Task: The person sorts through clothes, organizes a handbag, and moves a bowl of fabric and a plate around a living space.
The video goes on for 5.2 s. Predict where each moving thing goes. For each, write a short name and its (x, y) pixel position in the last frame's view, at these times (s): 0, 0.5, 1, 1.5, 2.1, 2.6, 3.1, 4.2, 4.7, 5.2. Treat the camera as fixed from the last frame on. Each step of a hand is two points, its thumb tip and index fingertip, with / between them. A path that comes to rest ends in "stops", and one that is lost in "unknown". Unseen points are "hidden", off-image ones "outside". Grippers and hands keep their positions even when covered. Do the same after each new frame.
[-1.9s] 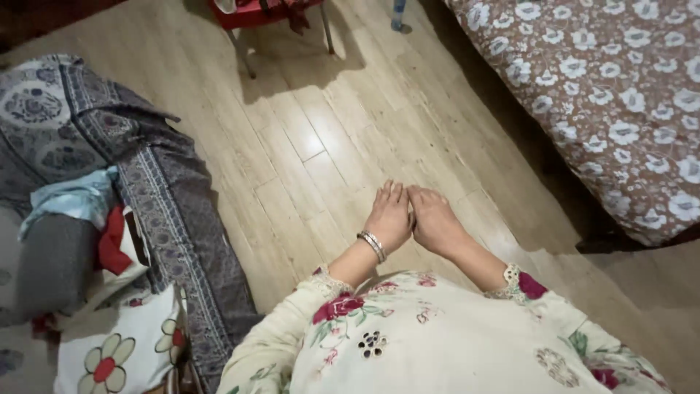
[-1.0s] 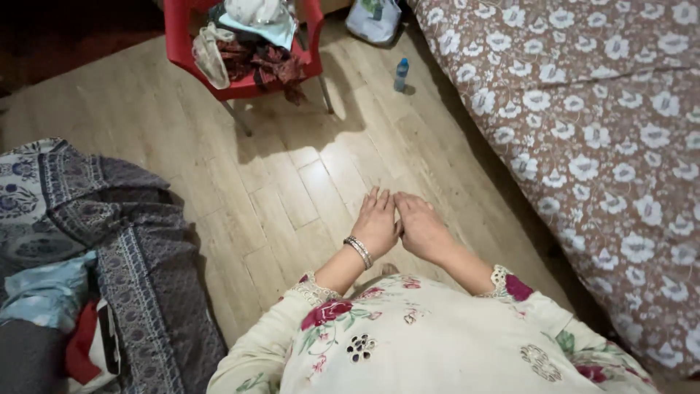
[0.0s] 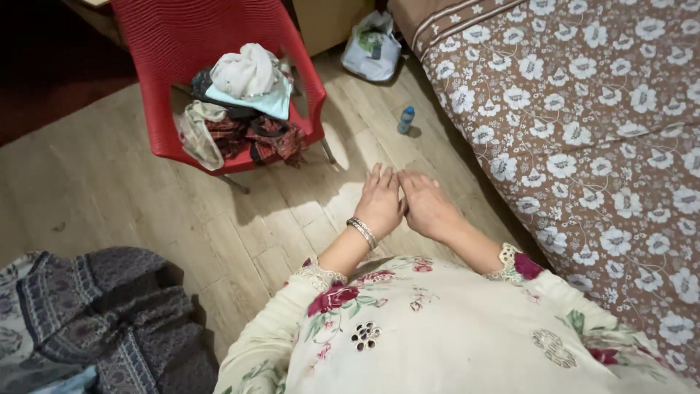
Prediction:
left hand: (406, 202)/(395, 174) (405, 142)/(394, 118) (410, 58)/(397, 37) outside outside outside outside outside outside outside
right hand: (409, 206)/(403, 175) (406, 143)/(401, 111) (420, 51)/(405, 28) outside outside outside outside outside outside outside

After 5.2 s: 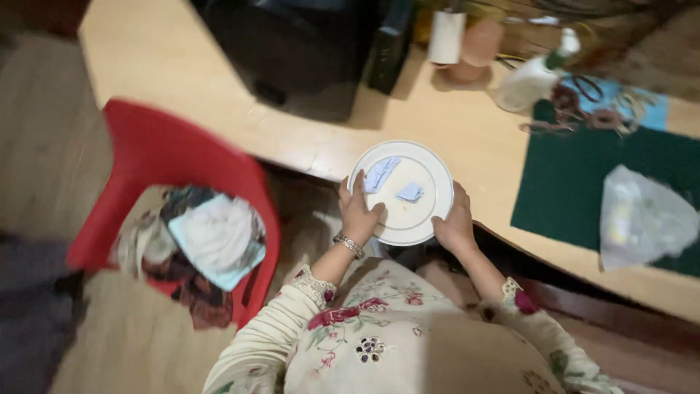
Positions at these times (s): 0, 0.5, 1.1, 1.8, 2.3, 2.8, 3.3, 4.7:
white plate with blue scraps, stacked on a yellow dish: (401, 193) (328, 234) (214, 337) outside outside outside outside outside
left hand: (382, 207)/(358, 171) (318, 260)/(279, 238) (220, 363)/(165, 372) outside outside outside outside outside
right hand: (438, 217)/(452, 181) (376, 240)/(373, 197) (262, 312)/(232, 279) outside outside outside outside outside

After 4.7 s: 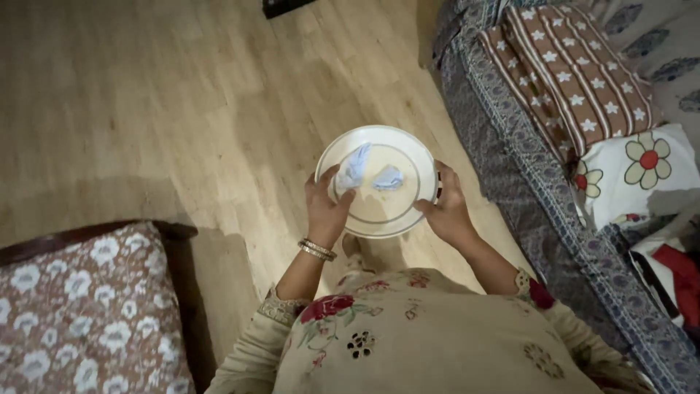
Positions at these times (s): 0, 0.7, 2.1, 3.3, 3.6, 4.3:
white plate with blue scraps, stacked on a yellow dish: (376, 182) (357, 41) outside outside outside outside
left hand: (352, 191)/(336, 165) (333, 49)/(321, 22) outside outside outside outside
right hand: (418, 200)/(434, 161) (390, 66)/(408, 31) outside outside outside outside

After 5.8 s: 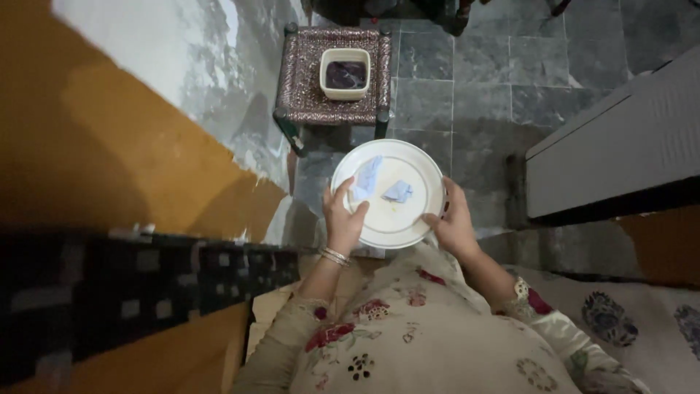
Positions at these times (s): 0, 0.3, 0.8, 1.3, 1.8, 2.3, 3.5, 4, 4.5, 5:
white plate with blue scraps, stacked on a yellow dish: (388, 194) (378, 146) (354, 84) (347, 62) (344, 64) (344, 64) (344, 64) hidden hidden hidden
left hand: (367, 204)/(353, 178) (356, 160)/(343, 135) (343, 99)/(330, 78) (340, 79)/(324, 58) (360, 95)/(354, 71) (382, 150)/(384, 132) (513, 322)/(524, 308) outside outside outside
right hand: (426, 215)/(446, 178) (410, 167)/(427, 130) (381, 101)/(393, 72) (370, 77)/(383, 54) (364, 94)/(367, 67) (384, 153)/(389, 129) (513, 331)/(533, 309) outside outside outside

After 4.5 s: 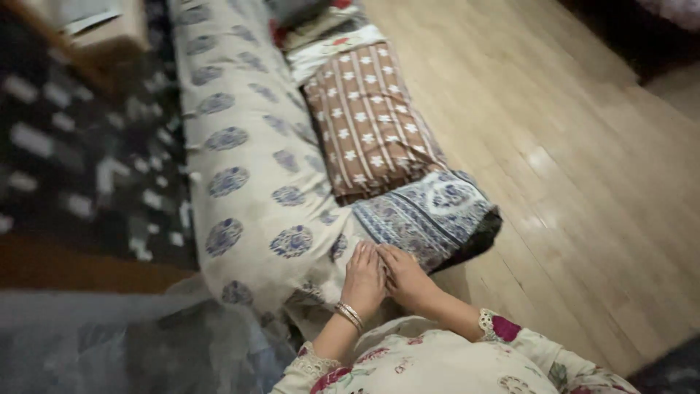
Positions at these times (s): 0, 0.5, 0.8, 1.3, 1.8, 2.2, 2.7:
left hand: (382, 271)/(376, 249) (473, 263)/(471, 242) (537, 247)/(537, 226) (599, 209)/(597, 191) (618, 141)/(614, 129) (658, 101)/(656, 89) outside
right hand: (385, 278)/(378, 248) (477, 265)/(477, 240) (543, 251)/(546, 224) (602, 214)/(603, 189) (624, 145)/(622, 123) (656, 109)/(658, 88) outside

